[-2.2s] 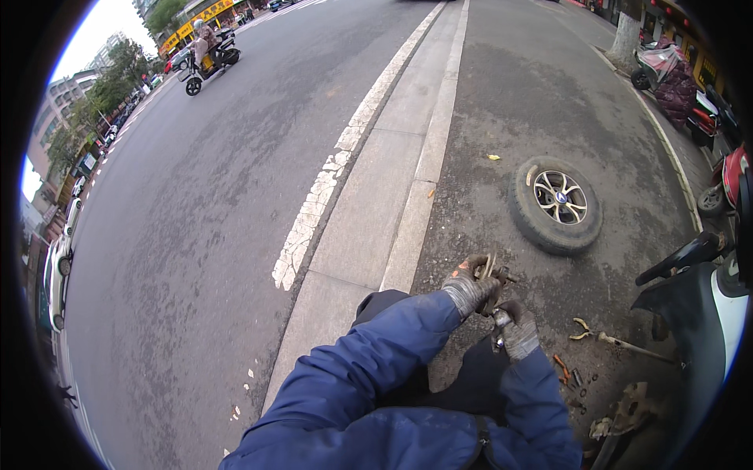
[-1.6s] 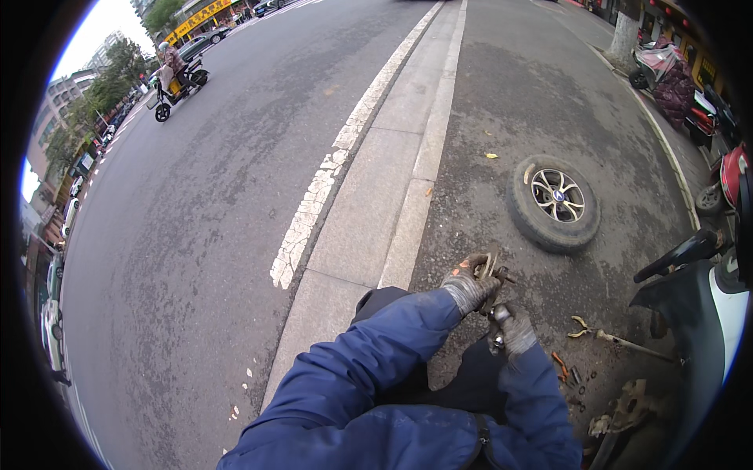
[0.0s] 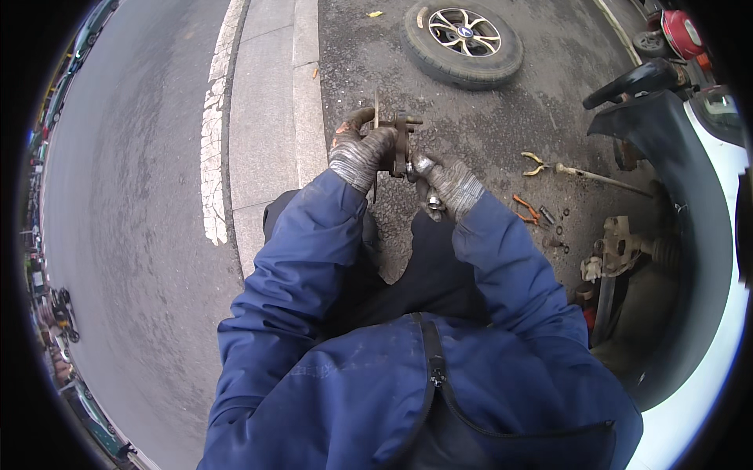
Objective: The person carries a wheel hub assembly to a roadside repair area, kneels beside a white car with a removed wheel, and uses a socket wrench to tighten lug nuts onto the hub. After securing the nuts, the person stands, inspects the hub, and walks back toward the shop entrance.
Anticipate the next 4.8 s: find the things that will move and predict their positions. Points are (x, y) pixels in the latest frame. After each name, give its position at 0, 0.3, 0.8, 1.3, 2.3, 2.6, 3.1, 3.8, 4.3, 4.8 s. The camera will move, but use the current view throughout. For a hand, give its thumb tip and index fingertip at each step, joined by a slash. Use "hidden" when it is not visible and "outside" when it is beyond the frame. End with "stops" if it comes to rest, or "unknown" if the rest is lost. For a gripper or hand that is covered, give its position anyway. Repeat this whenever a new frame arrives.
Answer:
rusty wheel hub with brake disc: (394, 147) (396, 150) (394, 148) (400, 155) (407, 161) (409, 162) (404, 164) (402, 146) stops
chrome lug nut: (413, 168) (413, 170) (419, 171) (423, 177) (427, 185) (428, 187) (428, 190) (426, 176) stops
chrome lug nut: hidden hidden (450, 148) (439, 128) (443, 140) (444, 139) (445, 144) (442, 130) stops
left hand: (387, 134)/(375, 112) (394, 133)/(380, 113) (388, 134)/(389, 118) (393, 144)/(391, 122) (402, 148)/(394, 128) (402, 150)/(395, 130) (416, 153)/(406, 134) (413, 136)/(401, 120) stops
right hand: (417, 165)/(411, 168) (416, 164)/(411, 168) (461, 140)/(456, 128) (435, 128)/(441, 114) (447, 139)/(444, 133) (450, 136)/(444, 133) (455, 144)/(448, 144) (451, 128)/(447, 130) (454, 122)/(446, 134) (449, 126)/(444, 137)

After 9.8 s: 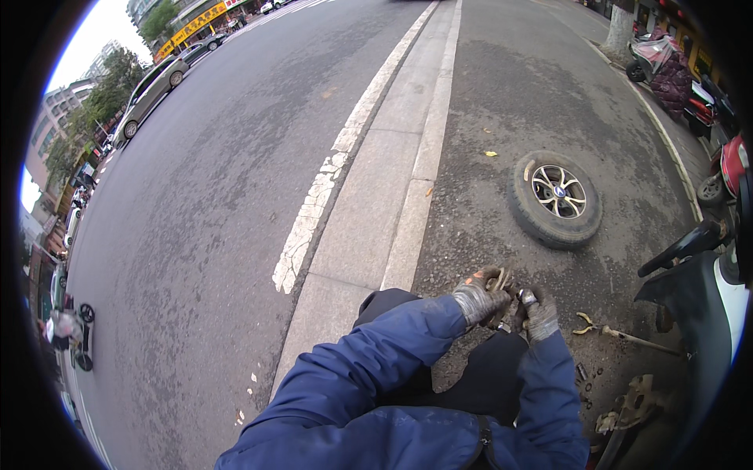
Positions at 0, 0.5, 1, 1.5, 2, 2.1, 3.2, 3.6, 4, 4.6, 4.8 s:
right hand: (532, 286)/(518, 299) (527, 290)/(518, 294) (529, 286)/(519, 298) (525, 288)/(519, 293) (528, 288)/(521, 292) (529, 287)/(521, 292) (527, 290)/(526, 285) (523, 308)/(522, 293) (518, 305)/(519, 291) (522, 298)/(520, 292) (525, 296)/(521, 294)

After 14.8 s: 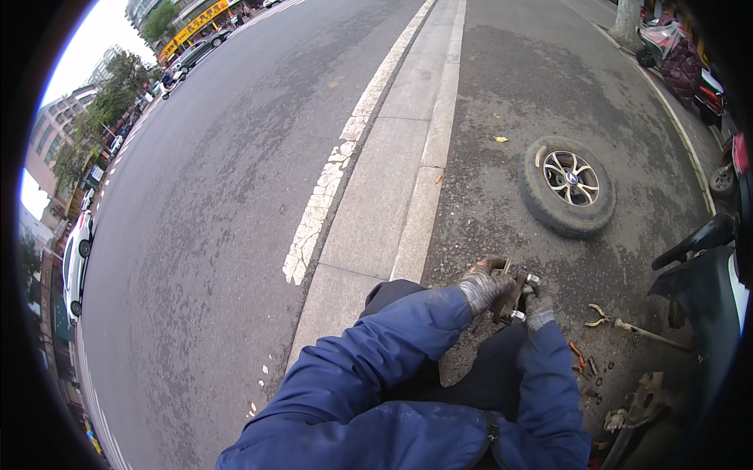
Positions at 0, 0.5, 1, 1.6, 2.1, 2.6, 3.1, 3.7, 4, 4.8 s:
rusty wheel hub with brake disc: (508, 290) (499, 280) (485, 273) (495, 272) (497, 275) stops
chrome lug nut: (518, 315) (518, 295) (507, 279) (516, 287) (518, 290) stops
chrome lug nut: (533, 280) (524, 257) (513, 241) (519, 247) (523, 251) (525, 254) stops
chrome lug nut: (527, 290) (521, 271) (521, 262) (519, 263) (520, 266) stops
left hand: (512, 284)/(510, 266) (502, 264)/(500, 251) (478, 250)/(496, 242) (493, 257)/(500, 245) (494, 260)/(500, 247) (502, 263)/(503, 249) (509, 262)/(505, 250) stops
right hand: (524, 286)/(523, 281) (525, 302)/(526, 295) (524, 300)/(528, 287) (531, 296)/(528, 293) (531, 295)/(530, 284) (530, 295)/(527, 289) (530, 295)/(530, 284) (527, 298)/(526, 292) (530, 299)/(528, 290) (526, 305)/(523, 291)

